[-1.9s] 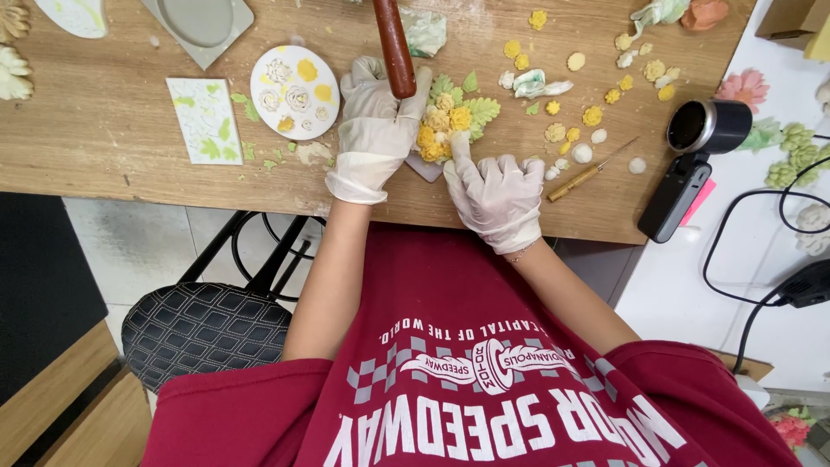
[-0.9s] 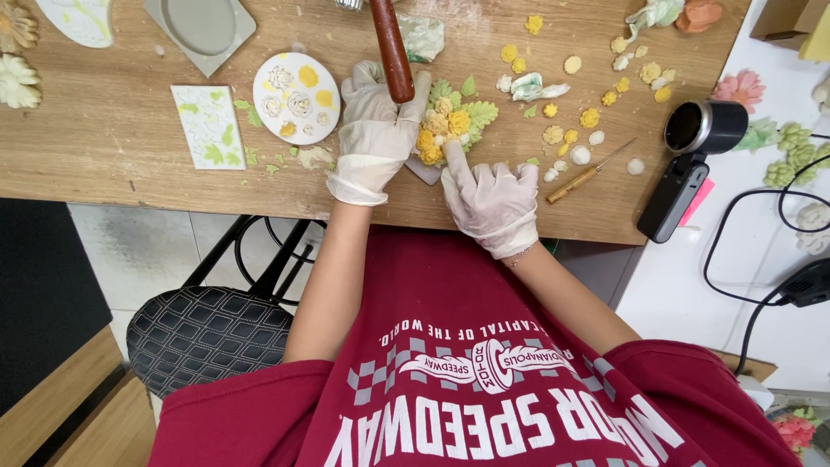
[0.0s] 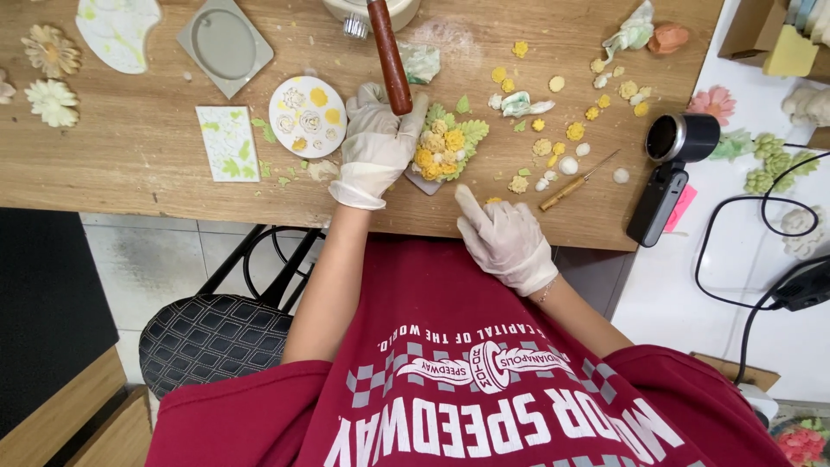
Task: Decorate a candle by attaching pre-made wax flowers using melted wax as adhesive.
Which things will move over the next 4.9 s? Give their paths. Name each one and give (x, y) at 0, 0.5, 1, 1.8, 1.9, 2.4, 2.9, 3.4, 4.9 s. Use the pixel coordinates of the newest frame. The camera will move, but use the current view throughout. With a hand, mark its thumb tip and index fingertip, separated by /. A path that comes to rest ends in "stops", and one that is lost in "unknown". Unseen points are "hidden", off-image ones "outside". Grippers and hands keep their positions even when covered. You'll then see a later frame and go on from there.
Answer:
wooden-handled needle tool: (571, 187) (571, 187) (583, 200) (508, 224) (504, 222) (492, 217) (488, 213) (482, 208) (546, 220)
left hand: (420, 114)/(428, 108) (384, 152)/(377, 141) (364, 218)/(357, 194) (463, 177)/(411, 120) (465, 175)/(417, 125) (461, 169)/(421, 119) (463, 169)/(422, 117) (461, 169)/(424, 119) (469, 181)/(426, 125)
right hand: (463, 221)/(461, 186) (532, 207)/(543, 211) (578, 200)/(598, 191) (481, 197)/(484, 191) (476, 194)/(478, 187) (466, 186)/(471, 179) (463, 184)/(469, 180) (459, 180)/(463, 175) (532, 194)/(549, 192)

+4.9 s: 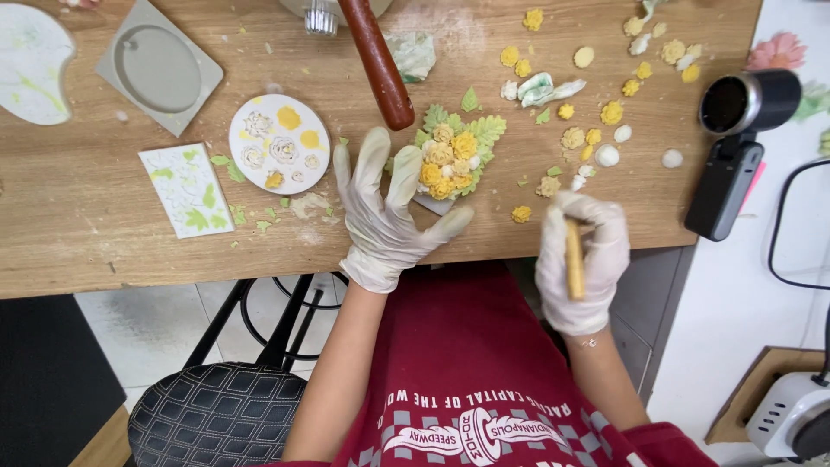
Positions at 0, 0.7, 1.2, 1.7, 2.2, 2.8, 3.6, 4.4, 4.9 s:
wooden-handled needle tool: (573, 249) (634, 199) stops
left hand: (473, 208)/(413, 158) (363, 306)/(350, 307) (387, 316)/(371, 309) (393, 332)/(374, 324) (379, 343)/(357, 331) (362, 346)/(343, 338) (397, 332)/(382, 326) (376, 361)/(359, 356) (369, 357)/(358, 350)
right hand: (549, 216)/(570, 213) (676, 186)/(671, 154) (628, 168)/(632, 130) (612, 168)/(624, 141) (533, 248)/(523, 227) (533, 231)/(534, 213) (699, 100)/(726, 99) (463, 199)/(484, 174) (491, 192)/(488, 165)

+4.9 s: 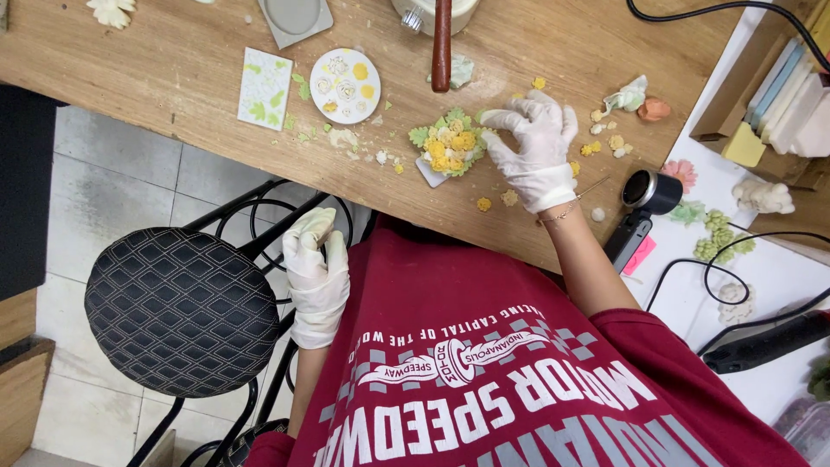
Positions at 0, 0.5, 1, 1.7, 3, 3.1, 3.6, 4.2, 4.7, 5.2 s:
left hand: (336, 235)/(332, 220) (334, 238)/(329, 225) (336, 238)/(330, 223) (340, 240)/(335, 226) (341, 241)/(338, 227) (342, 240)/(339, 228) (342, 241)/(340, 229) (341, 242)/(340, 228) (364, 222)/(347, 197) (407, 190)/(403, 155)
right hand: (480, 143)/(485, 123) (451, 150)/(460, 135) (446, 154)/(461, 144) (446, 161)/(455, 133) (447, 151)/(460, 132) (447, 152)/(459, 136) (448, 154)/(461, 135) (450, 152)/(467, 140) (529, 153)/(546, 138) (459, 157)/(467, 132)

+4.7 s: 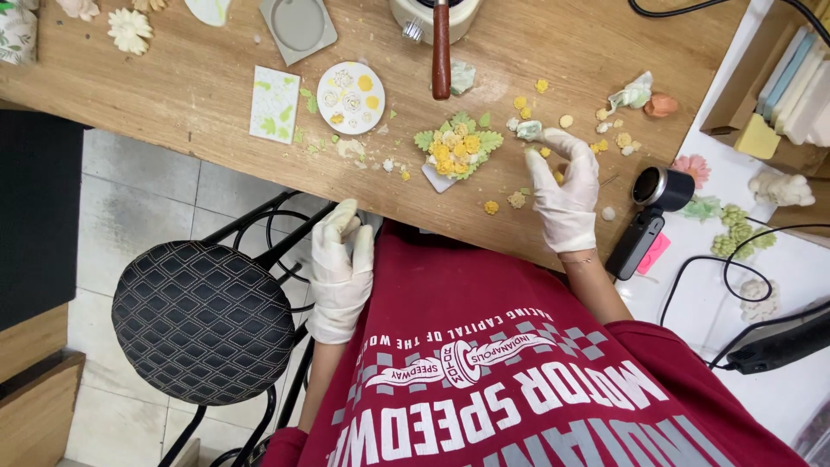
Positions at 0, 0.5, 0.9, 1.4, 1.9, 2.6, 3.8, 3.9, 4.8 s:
left hand: (366, 230)/(349, 206) (408, 197)/(402, 162) (391, 211)/(386, 185) (391, 211)/(385, 185) (610, 266)/(590, 257) (495, 151)/(509, 144) (491, 144)/(503, 140) (492, 146)/(505, 140) (495, 156)/(497, 142)
right hand: (529, 155)/(546, 139) (460, 161)/(467, 135) (459, 155)/(465, 134) (463, 161)/(478, 121) (648, 146)/(634, 111) (615, 222)/(601, 210) (580, 258)/(569, 250) stops

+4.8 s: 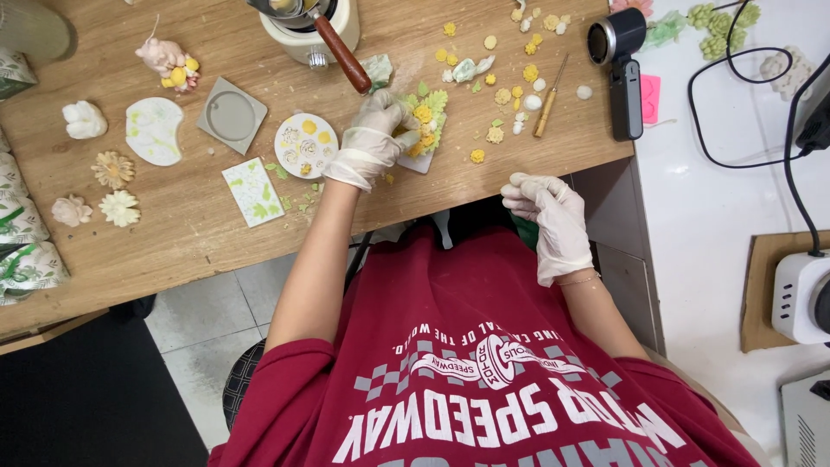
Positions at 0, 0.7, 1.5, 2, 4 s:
left hand: (415, 139)/(408, 128) (373, 170)/(372, 164) (409, 124)/(406, 95) (409, 125)/(405, 92) (339, 234)/(335, 231)
right hand: (530, 183)/(519, 180) (425, 138)/(435, 126) (425, 136)/(438, 130) (423, 139)/(434, 125) outside/(291, 5)

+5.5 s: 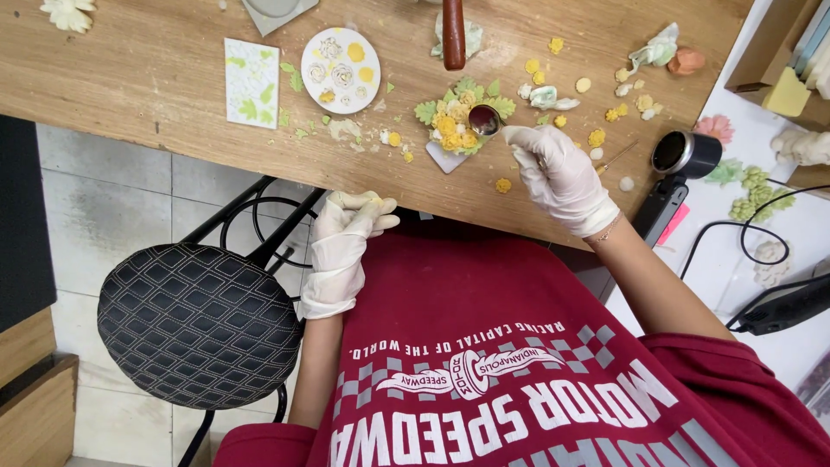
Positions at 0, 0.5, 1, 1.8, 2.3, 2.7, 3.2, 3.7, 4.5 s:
left hand: (373, 203)/(371, 200) (377, 205)/(373, 202) (451, 150)/(451, 139) (457, 144)/(453, 129) (416, 150)/(409, 142) (433, 149)/(421, 119) (439, 152)/(421, 109) (441, 151)/(426, 113) (463, 146)/(454, 116)
right hand: (520, 151)/(514, 136) (514, 170)/(499, 146) outside (474, 138)/(467, 133) (467, 133)/(466, 121) (467, 141)/(461, 133) (469, 139)/(465, 132) (460, 138)/(462, 128) (474, 148)/(467, 129)

